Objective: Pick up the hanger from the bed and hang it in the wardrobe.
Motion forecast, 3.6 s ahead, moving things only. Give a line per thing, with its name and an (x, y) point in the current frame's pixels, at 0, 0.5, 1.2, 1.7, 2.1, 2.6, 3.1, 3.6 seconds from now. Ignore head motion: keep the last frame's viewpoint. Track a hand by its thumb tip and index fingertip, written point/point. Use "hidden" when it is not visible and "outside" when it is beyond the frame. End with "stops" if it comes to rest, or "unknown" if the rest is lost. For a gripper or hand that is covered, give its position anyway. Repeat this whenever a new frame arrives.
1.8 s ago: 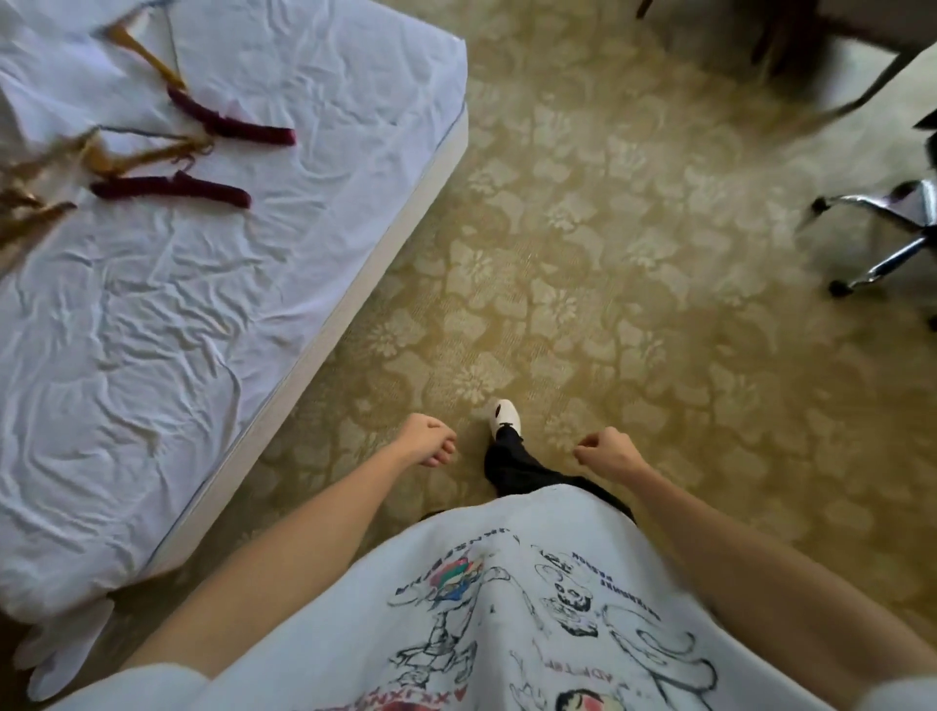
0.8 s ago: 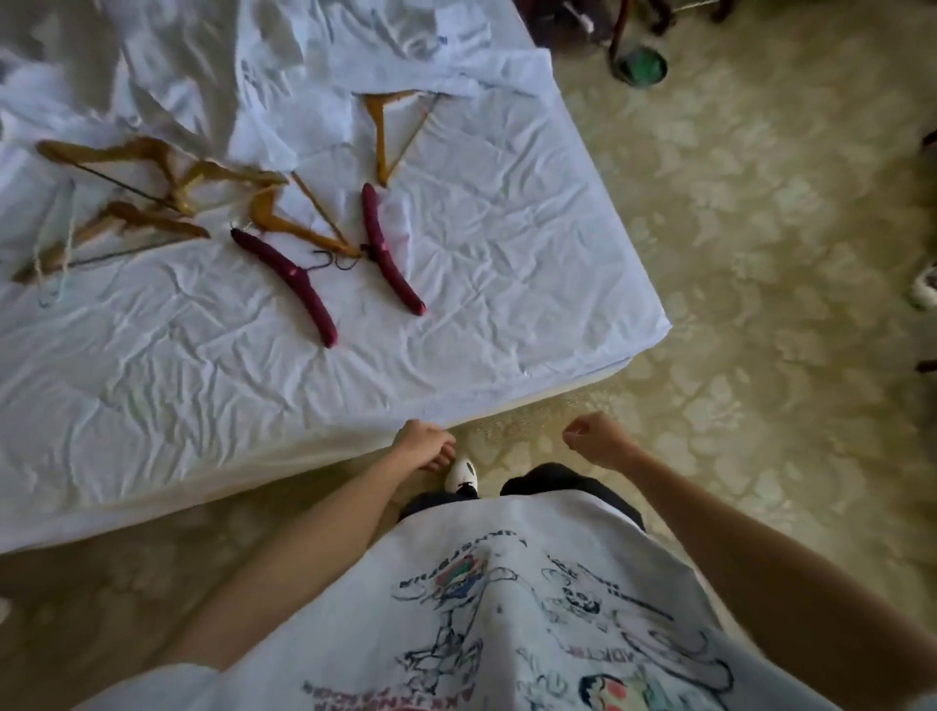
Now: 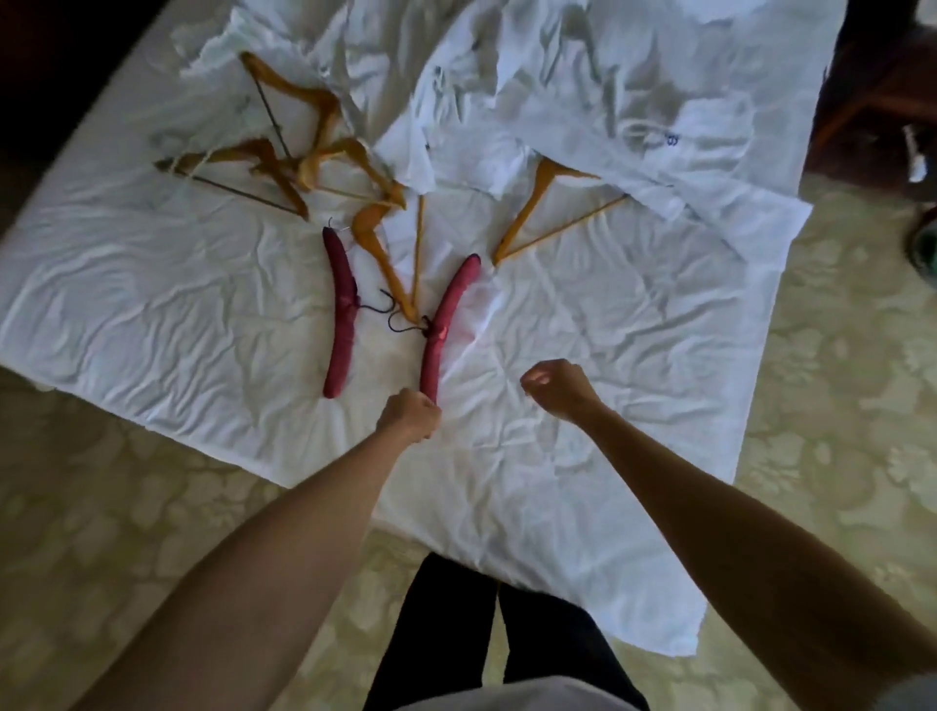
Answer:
red padded hanger: (441, 328) (439, 331) (441, 336) (414, 330) (267, 441) outside outside outside
wooden hanger: (545, 179) (544, 171) (506, 279) (504, 306) (312, 426) outside outside outside
left hand: (433, 414)/(434, 425) (443, 348)/(427, 358) (453, 362)/(444, 367) (432, 343)/(437, 361) (299, 444)/(310, 455) outside outside outside
right hand: (531, 387)/(526, 394) (499, 226)/(527, 217) (491, 333)/(512, 328) (488, 334)/(497, 362) (305, 466)/(341, 496) outside outside outside

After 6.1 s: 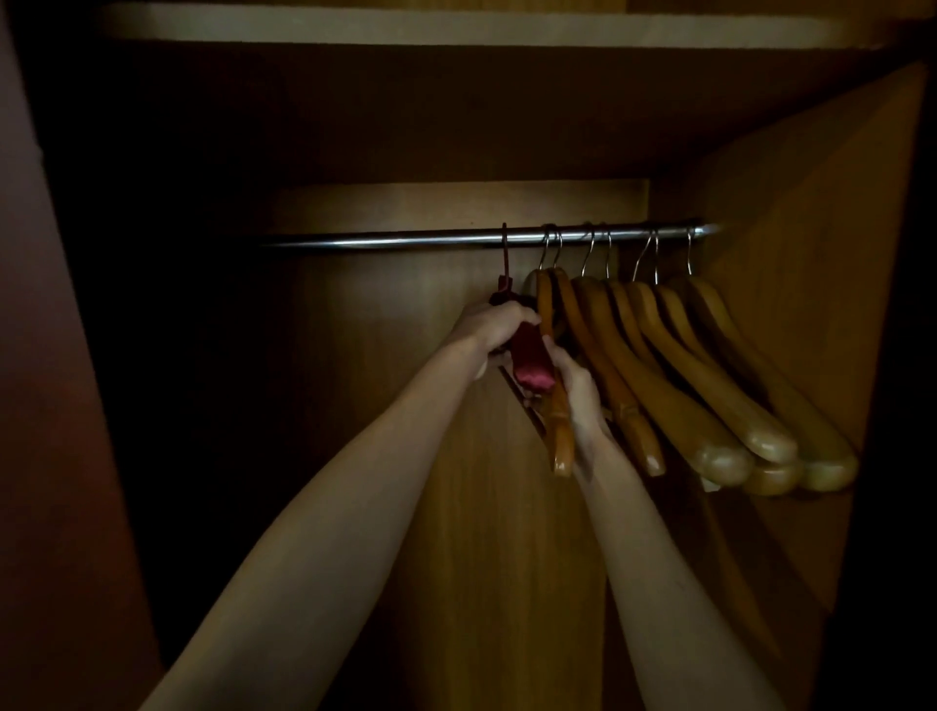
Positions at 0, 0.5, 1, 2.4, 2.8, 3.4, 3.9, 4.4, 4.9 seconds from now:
red padded hanger: (523, 340) (533, 368) stops
left hand: (542, 316)/(529, 316) (528, 481)/(539, 488) outside unknown

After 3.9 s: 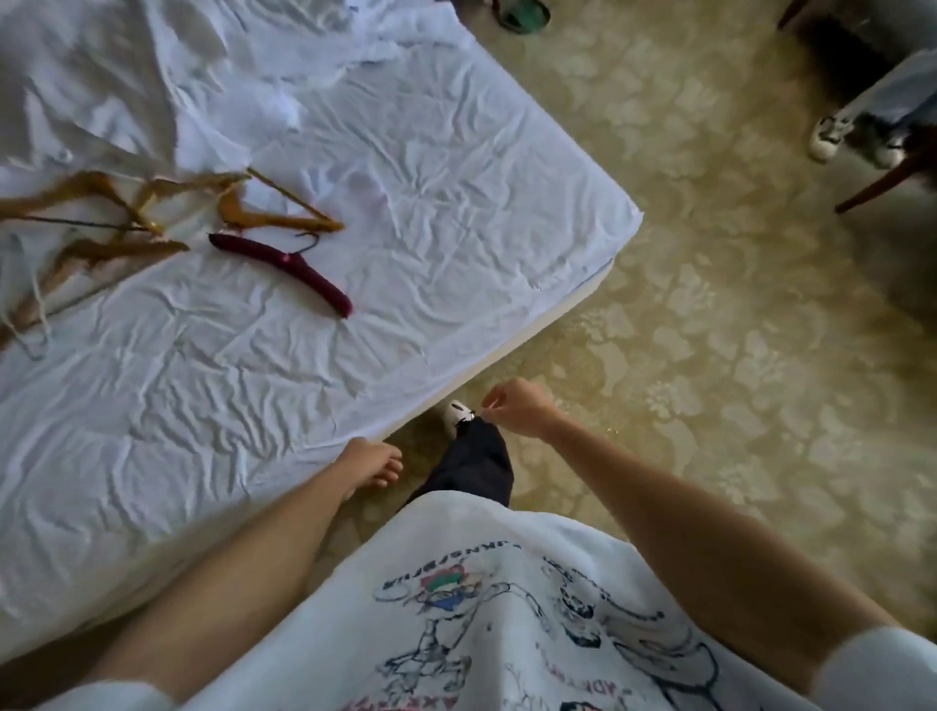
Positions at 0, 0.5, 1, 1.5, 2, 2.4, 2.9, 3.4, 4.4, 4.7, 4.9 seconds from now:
red padded hanger: (290, 264) (290, 264) (290, 264) (285, 265) (293, 278) (281, 278) (223, 496) outside hidden hidden hidden
wooden hanger: (242, 217) (242, 217) (242, 217) (242, 215) (248, 190) (267, 196) (168, 424) outside hidden hidden hidden
left hand: (396, 450)/(397, 459) (407, 277)/(416, 284) (342, 218)/(347, 224) (331, 271)/(314, 293) (317, 261)/(323, 267) (291, 235)/(303, 245) (241, 446)/(260, 443) outside unknown
right hand: (487, 411)/(484, 408) (517, 257)/(514, 256) (389, 179)/(386, 183) (299, 218)/(298, 213) (290, 181)/(315, 185) (287, 170)/(313, 187) (189, 386)/(236, 377) outside unknown

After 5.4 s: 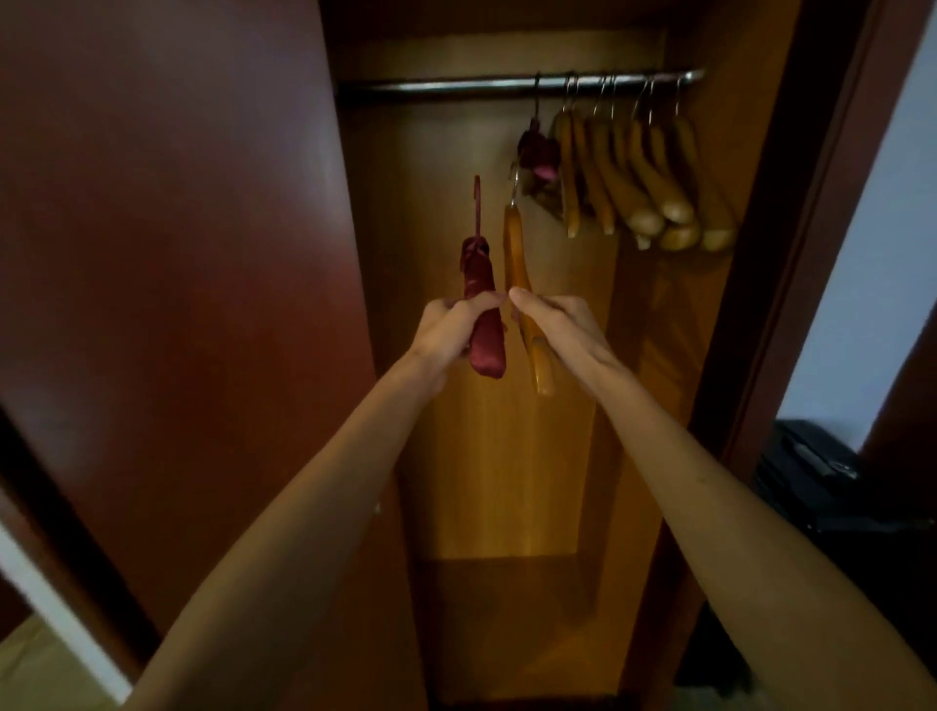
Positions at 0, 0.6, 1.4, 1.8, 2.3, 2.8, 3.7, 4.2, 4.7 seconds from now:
red padded hanger: (482, 301) (487, 155) (515, 150) (520, 149) hidden hidden hidden hidden hidden
wooden hanger: (520, 286) (511, 137) (534, 149) (541, 151) hidden hidden hidden hidden hidden
left hand: (507, 293)/(490, 308) (502, 126)/(502, 144) (531, 135)/(525, 139) (518, 152)/(525, 181) (585, 504)/(585, 514) (562, 653)/(557, 659) outside outside unknown
right hand: (511, 289)/(506, 317) (500, 122)/(497, 148) (528, 141)/(523, 165) (557, 174)/(554, 191) (583, 491)/(597, 500) outside outside unknown

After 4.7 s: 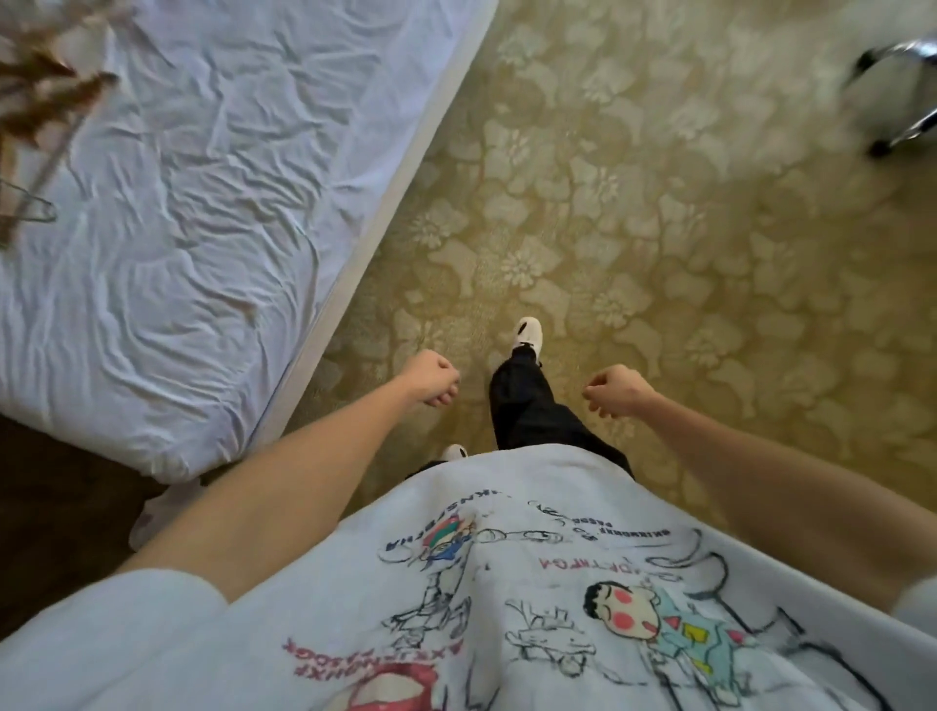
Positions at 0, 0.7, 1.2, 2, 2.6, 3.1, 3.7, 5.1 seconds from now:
dark wooden hanger: (29, 120) (29, 120) (29, 120) (29, 120) (18, 136) (113, 134) (96, 20) (232, 589)
light wooden hanger: hidden (31, 26) (31, 26) (31, 26) (22, 26) (93, 19) outside (1, 477)
left hand: (454, 378)/(458, 388) (409, 156)/(419, 161) (329, 35)/(341, 42) outside (71, 66)/(78, 87) (144, 87)/(170, 109) outside (156, 437)/(212, 408)
right hand: (590, 393)/(588, 404) (485, 75)/(489, 92) outside outside (83, 2)/outside (153, 28)/(153, 27) outside outside/(104, 365)

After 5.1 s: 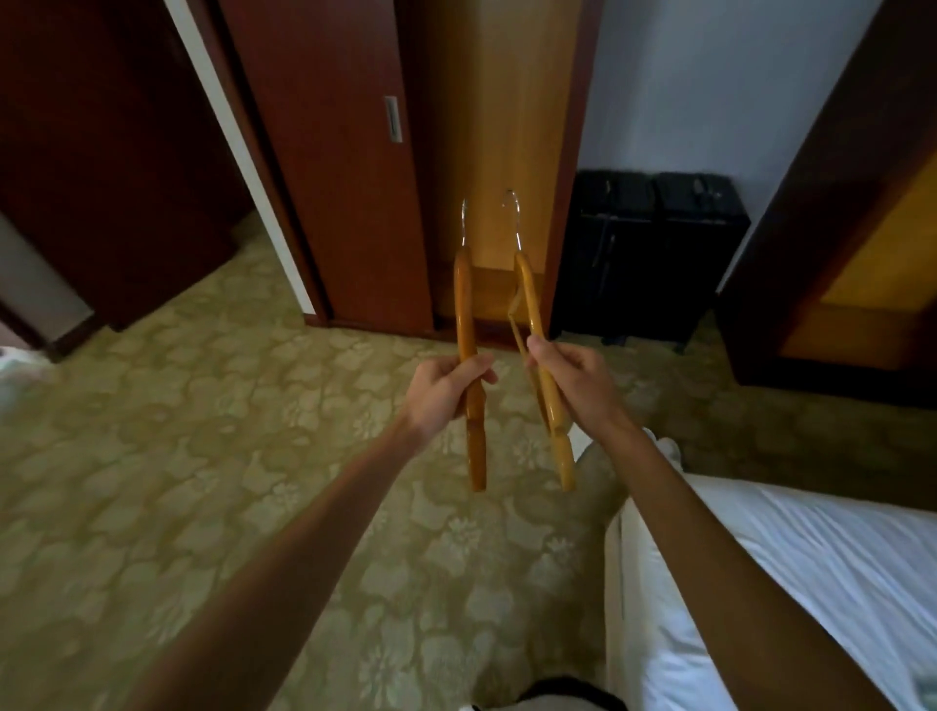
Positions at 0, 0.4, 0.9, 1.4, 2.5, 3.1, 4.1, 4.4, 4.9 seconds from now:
dark wooden hanger: (467, 337) (453, 214) (432, 97) outside outside outside hidden hidden hidden
light wooden hanger: (537, 334) (501, 208) (462, 90) outside outside outside hidden hidden hidden
left hand: (490, 355)/(493, 385) (467, 210)/(473, 234) (440, 86)/(447, 111) outside/(426, 1) outside outside (490, 229)/(485, 231) (466, 256)/(461, 257) (436, 310)/(434, 309)
right hand: (531, 337)/(524, 374) (496, 201)/(491, 227) (457, 81)/(456, 104) outside outside outside (494, 244)/(489, 245) (440, 275)/(438, 275) (368, 316)/(370, 317)

